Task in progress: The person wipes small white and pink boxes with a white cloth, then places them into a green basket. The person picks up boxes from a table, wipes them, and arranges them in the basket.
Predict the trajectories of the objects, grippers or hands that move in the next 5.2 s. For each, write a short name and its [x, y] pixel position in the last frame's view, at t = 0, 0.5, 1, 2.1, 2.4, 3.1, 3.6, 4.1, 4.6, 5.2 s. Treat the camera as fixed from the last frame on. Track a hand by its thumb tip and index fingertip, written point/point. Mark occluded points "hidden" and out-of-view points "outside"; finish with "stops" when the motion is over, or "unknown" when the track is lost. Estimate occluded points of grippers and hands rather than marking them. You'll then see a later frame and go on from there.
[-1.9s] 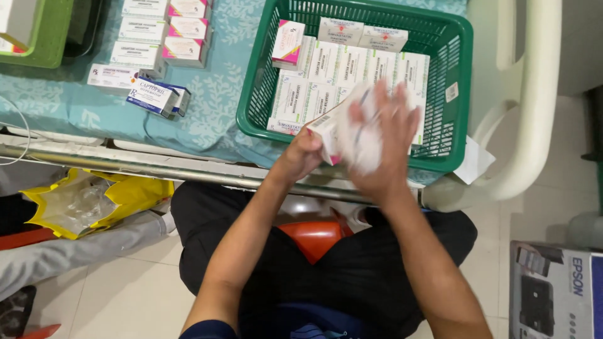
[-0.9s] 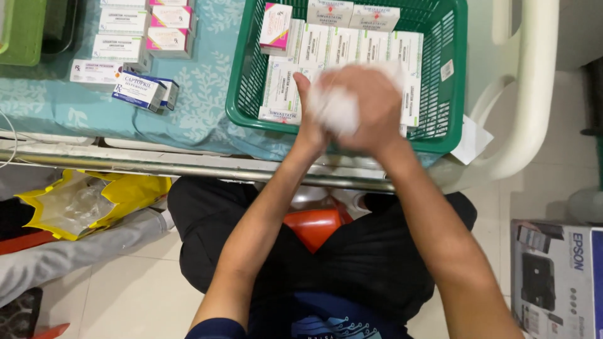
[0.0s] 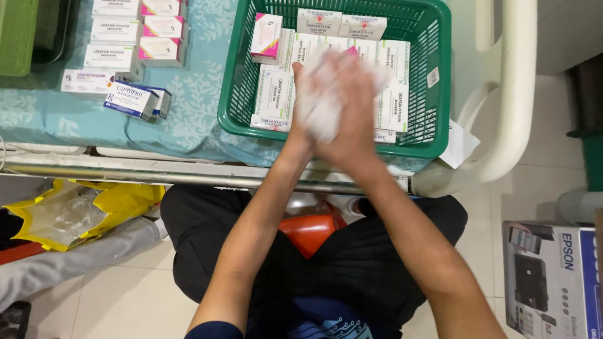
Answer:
white cloth: [328, 99] [333, 102] [371, 90] [338, 106] [394, 85] [398, 108] [391, 106] [350, 106] [385, 81] [404, 98]
white and pink medicine box: [349, 58] [349, 51] [340, 82] [348, 86] [351, 87] [364, 93] [349, 90] [334, 73] [349, 93] [366, 71]
left hand: [295, 66]/[334, 55] [300, 66]/[336, 44] [326, 92]/[339, 56] [326, 93]/[337, 50] [362, 126]/[350, 49] [376, 134]/[344, 60] [355, 97]/[341, 58] [322, 79]/[350, 74] [343, 83]/[359, 77] [336, 75]/[331, 54]
right hand: [314, 124]/[330, 63] [301, 131]/[305, 99] [344, 111]/[392, 52] [322, 135]/[326, 91] [403, 72]/[370, 57] [385, 113]/[371, 104] [364, 136]/[381, 67] [324, 122]/[336, 86] [361, 89]/[374, 46] [381, 99]/[392, 68]

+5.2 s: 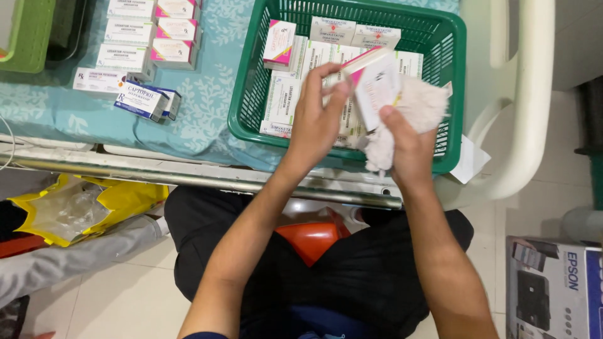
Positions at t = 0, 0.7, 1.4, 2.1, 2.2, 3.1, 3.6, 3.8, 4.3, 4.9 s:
white cloth: [412, 113] [451, 190] [467, 220] [439, 222] [439, 222] stops
white and pink medicine box: [374, 85] [409, 154] [278, 76] [287, 82] [292, 89] [317, 50] [317, 50] [321, 54] [315, 53] [315, 51]
left hand: [344, 88]/[340, 67] [394, 185]/[415, 114] [260, 92]/[283, 45] [278, 107]/[296, 73] [286, 110]/[302, 84] [289, 86]/[307, 18] [283, 65]/[309, 22] [308, 79]/[331, 44] [292, 64]/[319, 45] [293, 60]/[319, 41]
right hand: [388, 113]/[401, 82] [436, 193]/[445, 162] [465, 216]/[471, 204] [436, 217]/[442, 208] [435, 216]/[442, 208] [434, 219]/[439, 215] stops

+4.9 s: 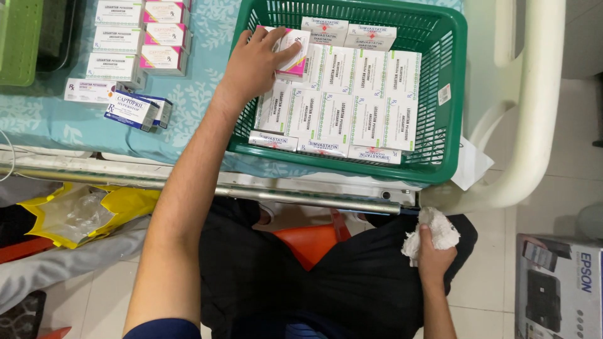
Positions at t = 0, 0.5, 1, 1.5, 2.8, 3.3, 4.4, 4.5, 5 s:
white cloth: [431, 235] [430, 235] [433, 236] [400, 246] [276, 152] [361, 97] [338, 118] [324, 127] [375, 81]
white and pink medicine box: [293, 54] [297, 50] [275, 53] stops
white and pink medicine box: [163, 58] [163, 58] [163, 58] [151, 57] [304, 109] [301, 143] hidden hidden [310, 138]
left hand: [270, 65]/[296, 44] [292, 70]/[301, 50] [250, 37]/[250, 25] [196, 61]/[165, 45] [261, 90]/[306, 92] [257, 93]/[335, 81] [301, 96]/[341, 84] [284, 95]/[328, 97] [321, 128]/[341, 74]
right hand: [425, 228]/[434, 221] [425, 227]/[437, 220] [430, 231]/[440, 223] [429, 233]/[411, 229] [240, 175]/[232, 160] [343, 100]/[357, 71] [317, 118]/[343, 93] [277, 151]/[292, 121] [368, 87]/[366, 66]

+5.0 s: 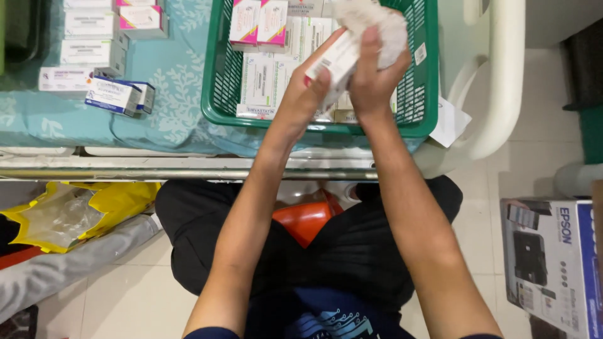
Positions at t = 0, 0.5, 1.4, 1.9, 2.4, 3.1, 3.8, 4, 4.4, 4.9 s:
white cloth: [377, 28] [375, 34] [359, 24] [369, 52] [326, 68] [320, 79] [354, 37] [330, 64] [351, 52] [380, 89]
white and pink medicine box: [334, 62] [335, 47] [338, 75] [331, 59] [313, 30] [304, 34] [328, 92] [304, 61] [312, 70] [334, 58]
left hand: [331, 76]/[341, 33] [338, 74]/[330, 16] [330, 76]/[330, 46] [306, 64]/[319, 45] [319, 76]/[316, 47] [294, 45]/[317, 37] [320, 77]/[339, 60] [292, 57]/[316, 43] [324, 70]/[326, 34] [351, 89]/[334, 54]
right hand: [371, 34]/[368, 16] [369, 44]/[344, 33] [353, 27]/[351, 24] [341, 70]/[391, 21] [305, 105]/[312, 66] [314, 108]/[321, 61] [336, 43]/[342, 26] [317, 92]/[343, 40] [329, 72]/[353, 29] [383, 94]/[375, 71]

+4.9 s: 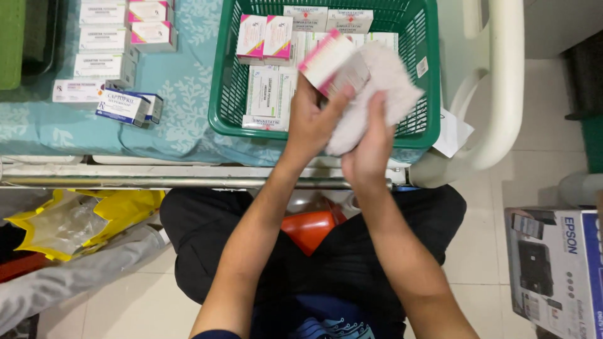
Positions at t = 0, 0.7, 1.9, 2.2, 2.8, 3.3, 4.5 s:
white cloth: [377, 94] [396, 104] [331, 44] [319, 43] stops
white and pink medicine box: [332, 64] [337, 112] [311, 33] [295, 29] stops
left hand: [348, 94]/[331, 60] [352, 133]/[335, 101] [254, 63]/[258, 45] [269, 71]/[264, 40] [268, 75]/[265, 44] stops
right hand: [380, 99]/[371, 77] [383, 112]/[435, 67] [324, 65]/[328, 17] [313, 60]/[305, 15] [314, 63]/[305, 21] stops

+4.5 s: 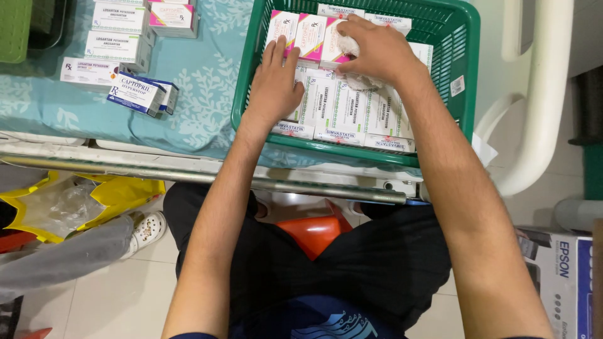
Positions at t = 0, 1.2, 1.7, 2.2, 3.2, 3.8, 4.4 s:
white cloth: [354, 57] [367, 269] hidden hidden [357, 123] [370, 115] [315, 133]
white and pink medicine box: [334, 42] [321, 34] stops
white and pink medicine box: [173, 18] [141, 5] [204, 24] outside [324, 137] [328, 134] [346, 80]
left hand: [296, 84]/[295, 49] [189, 24]/outside [219, 18]/[194, 8] [144, 3]/outside [311, 109]/[351, 93] [291, 103]/[342, 86] [275, 92]/[321, 70]
right hand: [343, 73]/[341, 26] [394, 285]/[379, 269] unknown

